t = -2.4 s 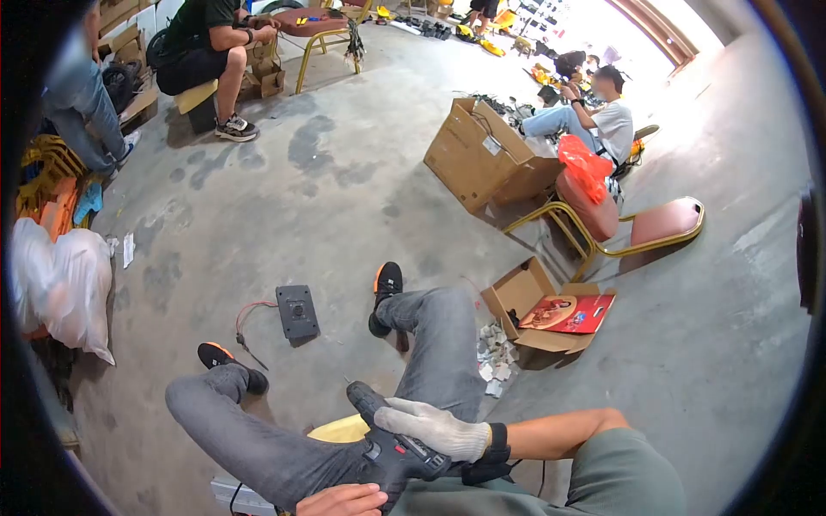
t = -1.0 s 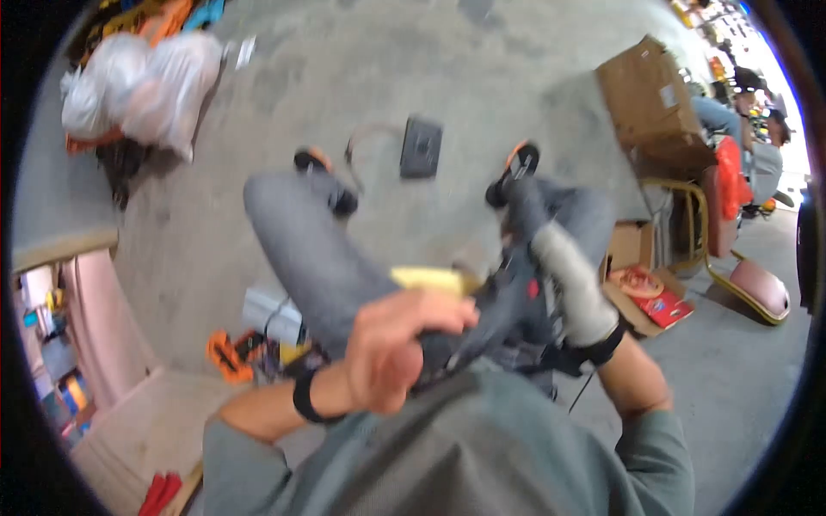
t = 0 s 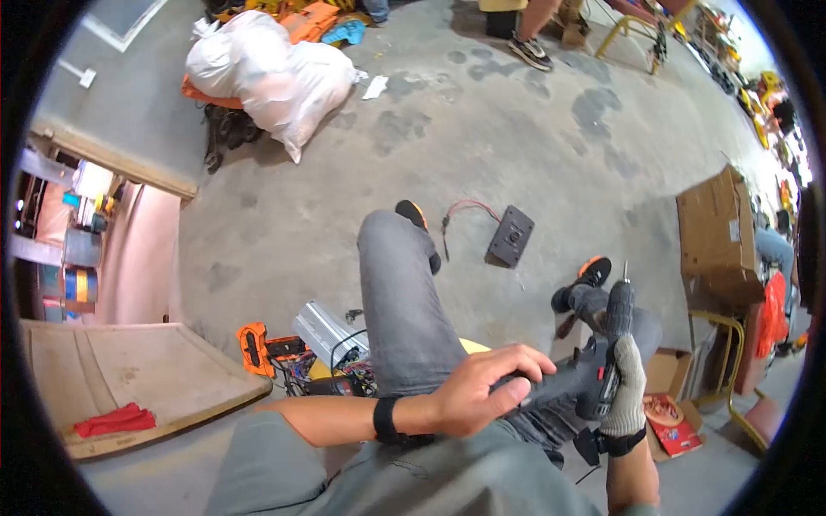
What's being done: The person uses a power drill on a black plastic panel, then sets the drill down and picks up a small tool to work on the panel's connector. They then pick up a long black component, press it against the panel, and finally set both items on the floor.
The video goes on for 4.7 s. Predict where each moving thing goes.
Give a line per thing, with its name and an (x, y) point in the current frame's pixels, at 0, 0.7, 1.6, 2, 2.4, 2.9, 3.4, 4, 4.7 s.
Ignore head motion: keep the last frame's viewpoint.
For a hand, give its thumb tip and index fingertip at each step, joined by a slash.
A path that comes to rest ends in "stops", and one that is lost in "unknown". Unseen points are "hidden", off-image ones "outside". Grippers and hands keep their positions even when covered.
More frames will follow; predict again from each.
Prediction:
black cordless power drill: (591, 374) (593, 372) (586, 369) (580, 371) (579, 369) (577, 367) (569, 359) (575, 352) (559, 354)
left hand: (526, 381)/(535, 375) (506, 323)/(529, 355) (531, 364)/(538, 373) (517, 349)/(528, 366) (522, 353)/(534, 365) (517, 349)/(531, 365) (504, 334)/(518, 353) (532, 375)/(533, 355) (503, 379)/(508, 372)
right hand: (622, 338)/(605, 316) (625, 344)/(608, 319) (618, 339)/(600, 324) (601, 345)/(590, 329) (593, 348)/(579, 334) (594, 342)/(574, 330) (586, 332)/(570, 329) (582, 326)/(567, 323) (569, 323)/(555, 320)

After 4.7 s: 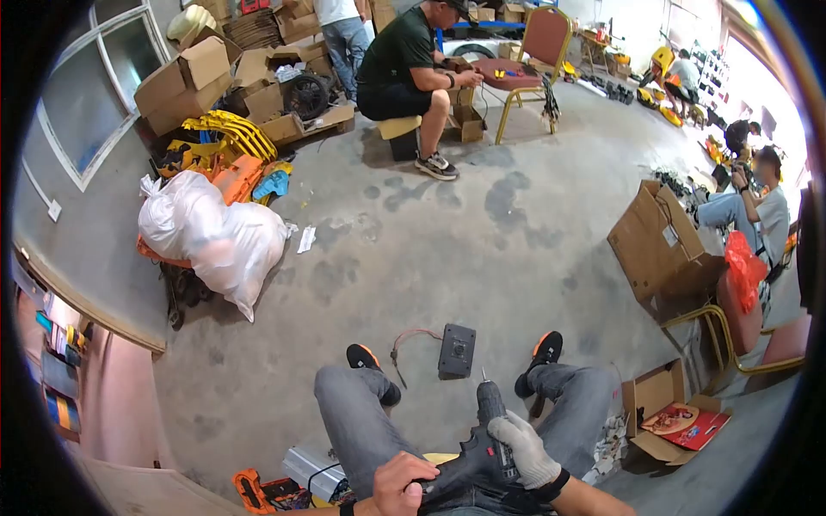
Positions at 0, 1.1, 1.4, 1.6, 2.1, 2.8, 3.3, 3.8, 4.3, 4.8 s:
black cordless power drill: (484, 451) (506, 411) (502, 389) (495, 384) (495, 383) (499, 392) (491, 383) (522, 366) (523, 368) (508, 380)
left hand: (423, 484)/(434, 476) (454, 454)/(448, 435) (448, 430)/(444, 417) (446, 424)/(441, 413) (451, 423)/(445, 411) (472, 433)/(467, 414) (486, 435)/(480, 431) (511, 423)/(498, 415) (515, 435)/(504, 419) (499, 388)/(485, 373)
right hand: (494, 423)/(485, 422) (505, 392)/(507, 384) (500, 366)/(504, 361) (495, 363)/(499, 359) (493, 360)/(496, 358) (500, 373)/(498, 375) (492, 417)/(483, 407) (509, 383)/(503, 369) (514, 386)/(505, 372) (499, 404)/(492, 402)

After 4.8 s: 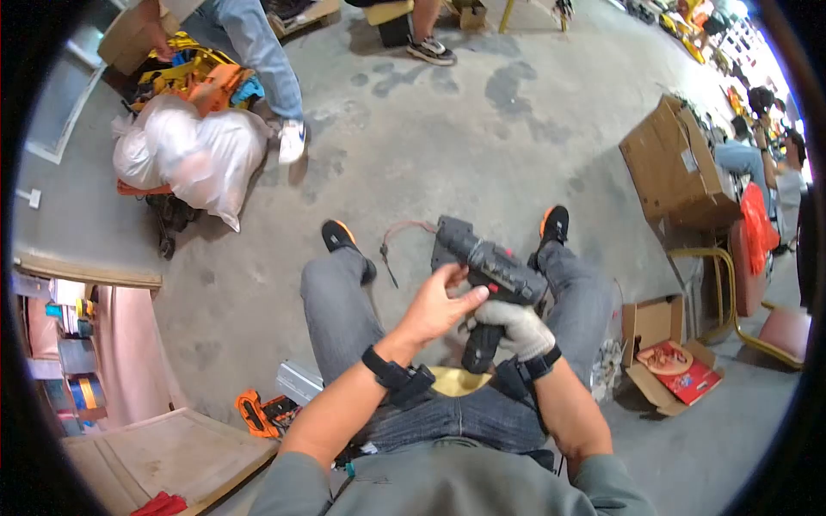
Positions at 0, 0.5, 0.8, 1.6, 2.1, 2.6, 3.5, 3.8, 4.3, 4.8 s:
black cordless power drill: (494, 280) (490, 285) (492, 285) (513, 268) (514, 263) (515, 267) (512, 245) (518, 254) (511, 251) (489, 244)
black plastic panel with connector and wires: (449, 244) (449, 244) (449, 244) (449, 244) (449, 244) (449, 244) (450, 247) (450, 252) (442, 226) (422, 213)
left hand: (482, 289)/(468, 269) (491, 296)/(488, 276) (492, 295)/(489, 275) (471, 304)/(469, 306) (480, 330)/(479, 330) (481, 342)/(479, 336) (438, 247)/(423, 248) (446, 248)/(442, 248) (433, 218)/(434, 221) (405, 196)/(418, 205)
right hand: (482, 310)/(474, 307) (476, 319)/(471, 302) (479, 318)/(474, 306) (491, 289)/(492, 278) (494, 281)/(490, 265) (493, 286)/(496, 274) (496, 263)/(496, 255) (501, 272)/(501, 260) (497, 275)/(496, 262) (480, 270)/(472, 250)

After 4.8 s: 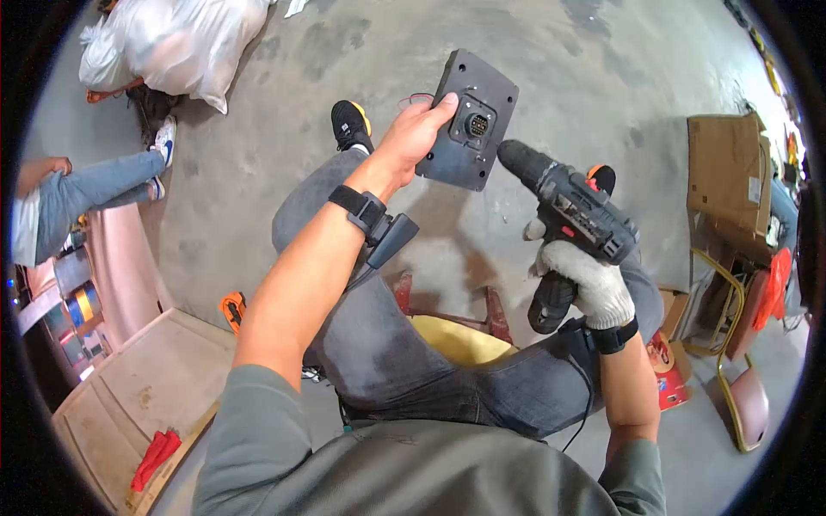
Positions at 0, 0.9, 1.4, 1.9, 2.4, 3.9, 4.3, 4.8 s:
black cordless power drill: (572, 219) (570, 203) (573, 203) (577, 194) (580, 194) (605, 189) (639, 161) (635, 136)
black plastic panel with connector and wires: (469, 121) (495, 107) (506, 108) (506, 106) (507, 106) (470, 112) (540, 168) (535, 111)
left hand: (453, 95)/(467, 110) (480, 87)/(492, 96) (490, 88)/(502, 99) (497, 92)/(505, 102) (499, 97)/(505, 106) (469, 105)/(461, 98) (530, 176)/(537, 125) (539, 117)/(507, 82)
right hand: (550, 255)/(543, 214) (552, 235)/(548, 205) (556, 235)/(552, 209) (559, 222)/(552, 199) (563, 227)/(552, 207) (586, 218)/(572, 189) (619, 173)/(609, 159) (620, 122)/(612, 120)

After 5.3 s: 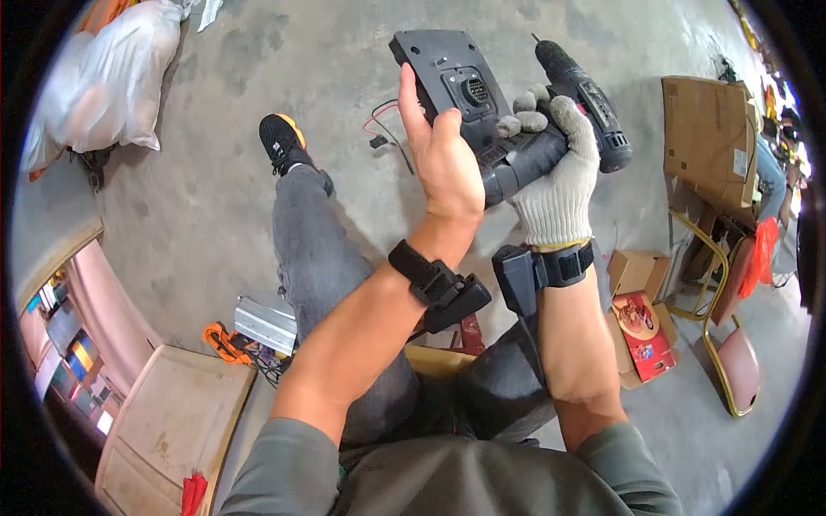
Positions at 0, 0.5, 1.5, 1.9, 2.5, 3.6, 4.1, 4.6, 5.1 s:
black cordless power drill: (577, 115) (601, 109) (538, 141) (587, 166) (538, 199) (542, 193) (527, 207) (577, 176) (614, 191)
black plastic panel with connector and wires: (458, 98) (471, 98) (503, 84) (449, 94) (411, 98) (416, 94) (420, 94) (376, 108) (430, 163)
left hand: (452, 112)/(413, 68) (465, 120)/(429, 69) (542, 165)/(523, 130) (435, 119)/(431, 63) (396, 126)/(396, 96) (404, 120)/(400, 89) (404, 123)/(408, 90) (371, 129)/(366, 103) (411, 170)/(409, 159)
right hand: (563, 100)/(551, 98) (574, 114)/(556, 100) (505, 188)/(500, 164) (549, 201)/(552, 143) (513, 247)/(512, 203) (518, 234)/(515, 187) (504, 250)/(499, 210) (550, 206)/(544, 181) (593, 212)/(589, 197)

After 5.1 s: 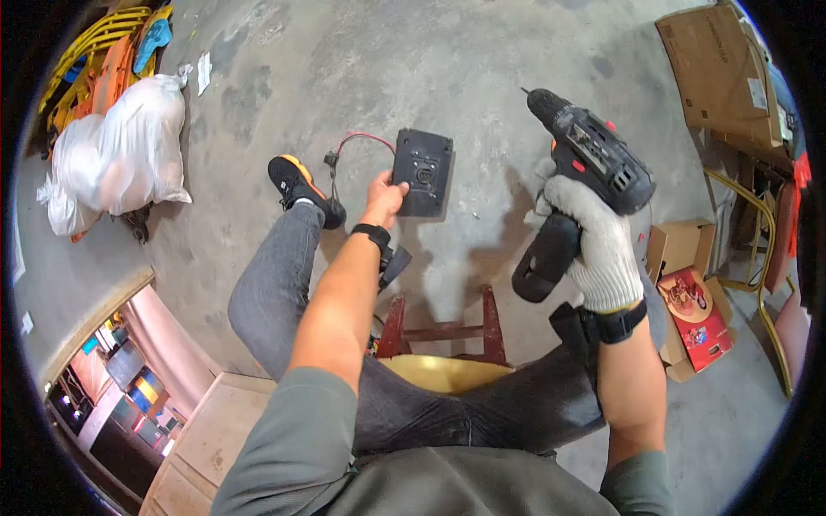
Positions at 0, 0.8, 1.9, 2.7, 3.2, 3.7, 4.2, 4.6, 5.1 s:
black cordless power drill: (581, 161) (552, 160) (449, 481) (456, 507) outside outside outside outside (462, 491)
black plastic panel with connector and wires: (422, 173) (422, 188) stops
left hand: (407, 184)/(404, 173) (412, 204)/(400, 207) (406, 494)/(399, 467) outside/(420, 497) outside outside outside outside (393, 498)/(384, 488)
right hand: (556, 193)/(554, 176) (531, 199)/(519, 175) (474, 483)/(474, 439) (486, 513)/(491, 457) (499, 491)/(496, 451) (474, 498)/(474, 467) (451, 496)/(455, 465) (454, 470)/(451, 447) (482, 461)/(478, 438)

